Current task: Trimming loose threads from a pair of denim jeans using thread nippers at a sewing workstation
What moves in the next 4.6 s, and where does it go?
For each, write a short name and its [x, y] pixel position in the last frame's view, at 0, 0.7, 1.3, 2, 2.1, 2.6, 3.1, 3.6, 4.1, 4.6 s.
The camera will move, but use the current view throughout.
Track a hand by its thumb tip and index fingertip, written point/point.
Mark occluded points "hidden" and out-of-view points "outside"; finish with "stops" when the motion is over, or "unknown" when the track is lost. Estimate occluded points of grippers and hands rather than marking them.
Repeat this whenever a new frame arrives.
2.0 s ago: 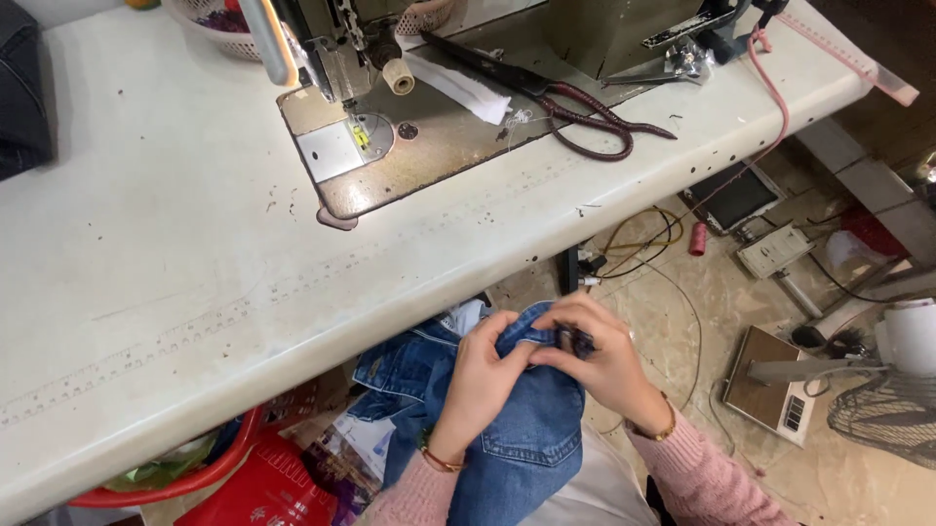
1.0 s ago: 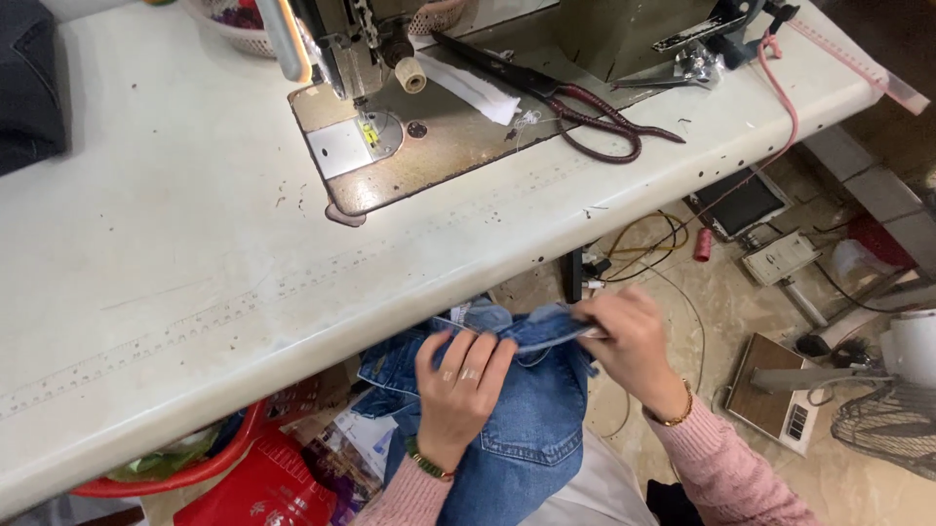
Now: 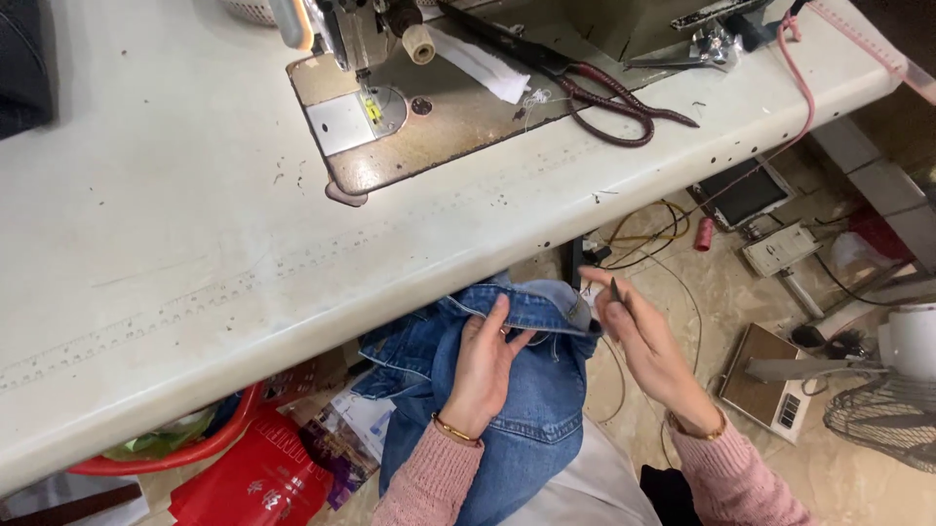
blue denim jeans: [494, 394] [491, 399] [490, 393] [490, 389] [488, 389] [490, 392] [488, 394] [492, 383] [519, 347] [533, 347]
small metal thread nippers: [617, 300] [554, 352] [571, 332] [581, 323] [625, 330] [555, 312] [544, 311] [561, 315] [572, 314] [569, 315]
left hand: [508, 292]/[513, 298] [522, 294]/[520, 306] [508, 310]/[510, 293] [505, 278]/[492, 292] [490, 270]/[484, 287] [515, 283]/[514, 293] [519, 290]/[518, 294] [524, 331]/[527, 323] [514, 342]/[507, 326] [531, 332]/[522, 323]
right hand: [615, 299]/[584, 274] [541, 333]/[520, 286] [563, 298]/[530, 280] [552, 318]/[551, 328] [592, 326]/[587, 344] [540, 329]/[555, 315] [535, 319]/[546, 323] [534, 320]/[538, 306] [553, 315]/[572, 320] [553, 319]/[548, 298]

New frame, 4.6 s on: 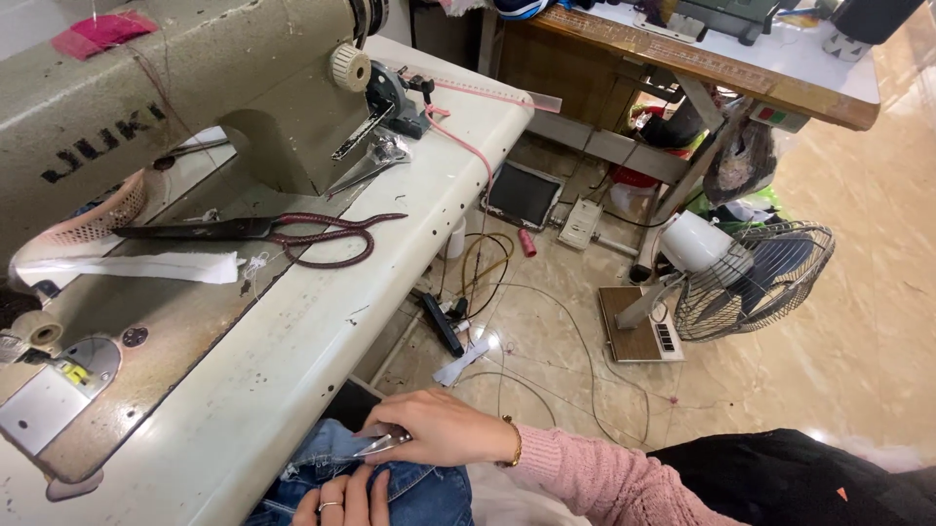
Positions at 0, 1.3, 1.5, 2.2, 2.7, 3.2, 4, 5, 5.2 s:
blue denim jeans: [380, 489] outside outside outside outside stops
small metal thread nippers: [386, 443] [428, 437] [411, 421] [397, 478] [400, 478] [401, 479] [390, 441] [370, 455] [376, 455]
left hand: [381, 467]/[369, 465] [372, 474]/[373, 466] [336, 464]/[345, 445] [361, 471]/[344, 451] [362, 471]/[341, 452] [363, 472]/[341, 454] [371, 470]/[344, 452] [350, 467]/[332, 450] [352, 466]/[334, 451]
right hand: [368, 462]/[363, 438] [407, 419]/[395, 424] [383, 425]/[392, 426] [381, 476]/[345, 455] [382, 476]/[350, 452] [385, 478]/[351, 457] [358, 469]/[357, 458] [368, 468]/[379, 460] [378, 468]/[385, 451]

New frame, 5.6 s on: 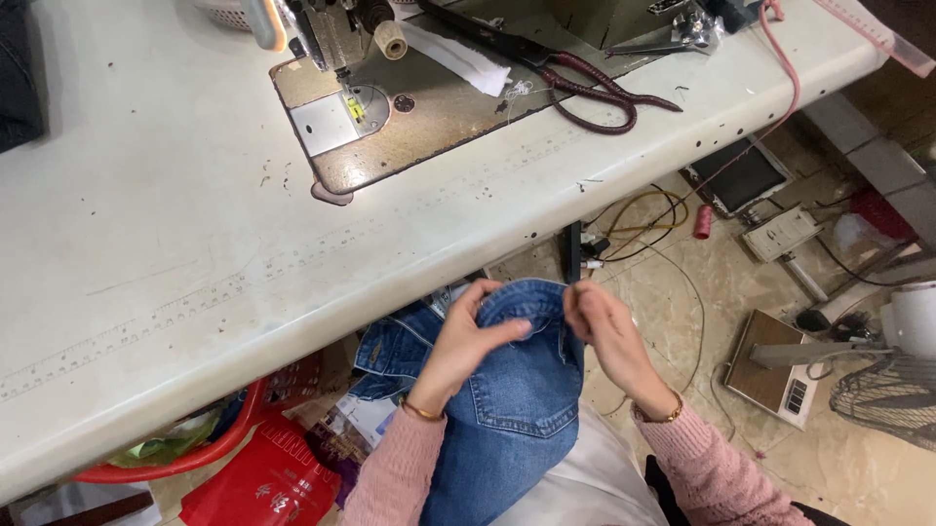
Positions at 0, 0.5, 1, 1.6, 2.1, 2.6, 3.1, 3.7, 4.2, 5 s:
blue denim jeans: [488, 392] [474, 387] [482, 390] [484, 389] [481, 387] [487, 384] [503, 389] [438, 406] [462, 431] [497, 414]
small metal thread nippers: [565, 331] [595, 354] [590, 327] [566, 335] [559, 347] [641, 315] [652, 287] [630, 224] [736, 174] [677, 257]
left hand: [527, 328]/[512, 293] [585, 411]/[544, 401] [535, 303]/[534, 299] [532, 300]/[539, 313] [528, 302]/[540, 308] [525, 320]/[536, 317] [527, 319]/[526, 291] [345, 355]/[338, 303] [276, 400]/[316, 349] [430, 410]/[433, 401]
right hand: [584, 290]/[564, 314] [595, 332]/[593, 338] [592, 326]/[567, 319] [562, 339]/[549, 305] [557, 331]/[553, 292] [597, 328]/[605, 280] [607, 300]/[601, 292] [578, 248]/[581, 245] [674, 259]/[677, 200] [648, 283]/[645, 269]

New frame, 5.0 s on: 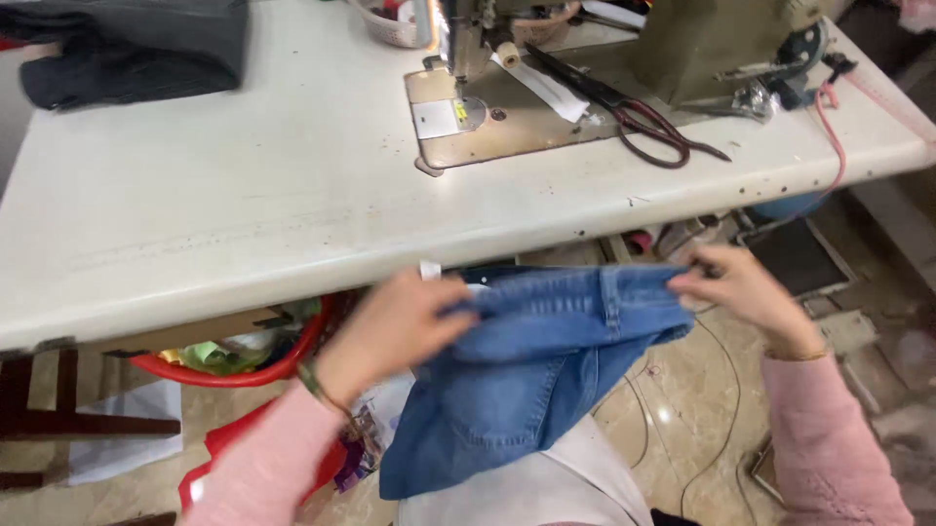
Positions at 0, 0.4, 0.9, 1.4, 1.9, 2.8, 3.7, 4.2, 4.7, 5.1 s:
blue denim jeans: [519, 358] [519, 360] [508, 344] [510, 335] [509, 335] [512, 341] [515, 340] [515, 340] [514, 338] [508, 330]
small metal thread nippers: [702, 269] [615, 312] [562, 269] [554, 279] [554, 280] [568, 297] [545, 299] [549, 302] [557, 284] [598, 288]
left hand: [472, 320]/[474, 317] [518, 312]/[524, 298] [506, 292]/[516, 278] [525, 285]/[523, 277] [523, 291]/[514, 284] [519, 280]/[521, 271] [518, 285]/[519, 274] [523, 286]/[519, 276] [527, 286]/[522, 275] [500, 302]/[514, 285]
right hand: [673, 287]/[672, 276] [579, 315]/[566, 276] [537, 269]/[544, 270] [528, 278]/[526, 262] [529, 276]/[526, 270] [563, 301]/[545, 282] [535, 298]/[520, 268] [544, 293]/[529, 271] [528, 281]/[528, 268] [558, 300]/[564, 250]

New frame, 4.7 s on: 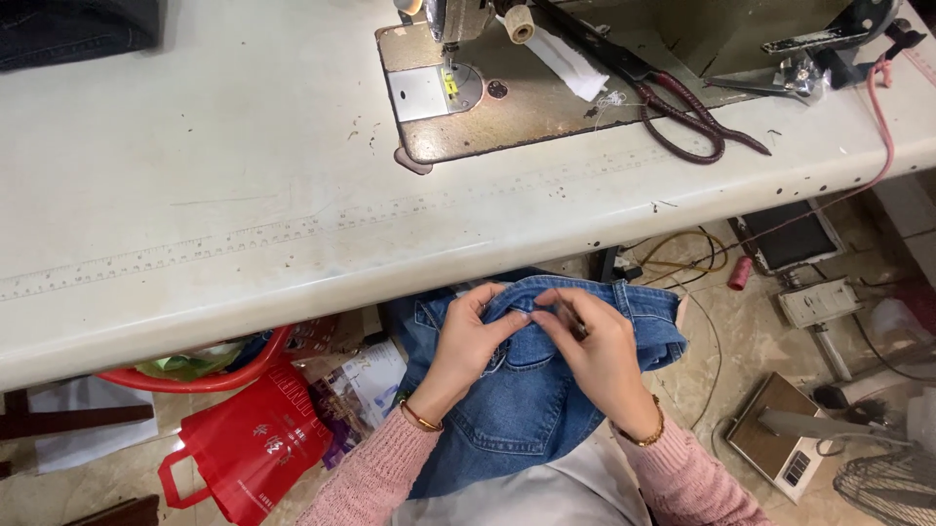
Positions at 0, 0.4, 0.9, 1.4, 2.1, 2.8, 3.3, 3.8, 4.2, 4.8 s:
small metal thread nippers: [572, 320] [622, 331] [598, 407] [622, 342] [579, 347] [583, 360] [582, 354] [584, 362] [574, 350] [587, 343]
left hand: [534, 313]/[527, 299] [503, 340]/[521, 325] [552, 341]/[549, 350] [542, 323]/[530, 302] [541, 321]/[525, 299] [541, 323]/[532, 315] [540, 324]/[516, 291] [548, 329]/[518, 288] [542, 329]/[538, 311] [541, 328]/[534, 310]
right hand: [537, 314]/[537, 299] [573, 340]/[582, 282] [578, 348]/[589, 365] [612, 341]/[596, 316] [571, 350]/[560, 317] [573, 350]/[560, 317] [573, 350]/[563, 317] [580, 345]/[569, 304] [567, 352]/[567, 310] [556, 341]/[561, 307]

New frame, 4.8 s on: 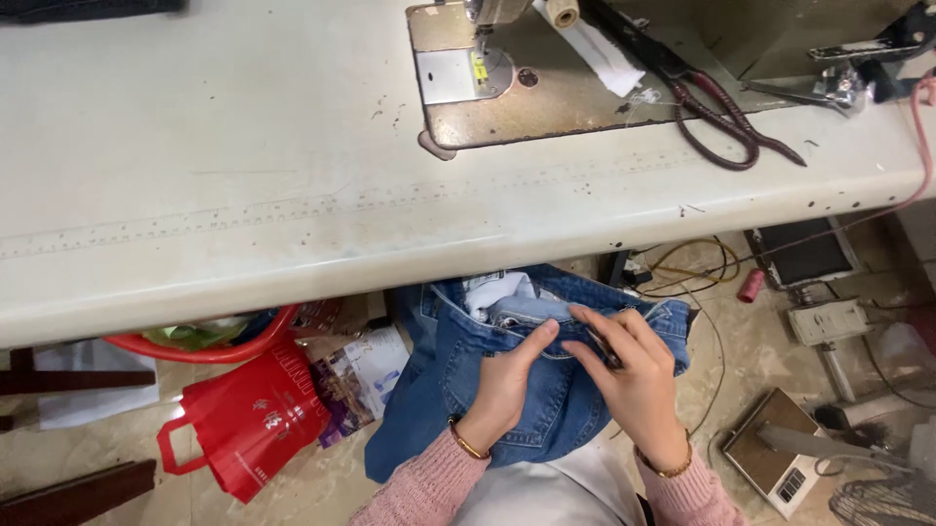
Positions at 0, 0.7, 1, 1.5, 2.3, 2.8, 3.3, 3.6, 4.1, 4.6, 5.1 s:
blue denim jeans: [519, 373] [488, 378] [488, 377] [485, 369] [485, 381] [502, 377] [500, 378] [500, 376] [501, 377] [507, 375] [510, 378]
small metal thread nippers: [601, 345] [584, 329] [588, 319] [588, 313] [604, 328] [592, 356] [580, 319] [572, 316] [578, 318] [591, 332] [572, 365]
left hand: [553, 326]/[547, 308] outside/[504, 470] unknown
right hand: [569, 341]/[577, 307] [554, 321]/[564, 333] [560, 316]/[575, 332] [563, 315]/[574, 324] [582, 323]/[592, 342] [577, 333]/[578, 341] [564, 329]/[588, 317] [558, 324]/[590, 320] [563, 322]/[600, 331] [557, 342]/[563, 300] [559, 348]/[557, 353]

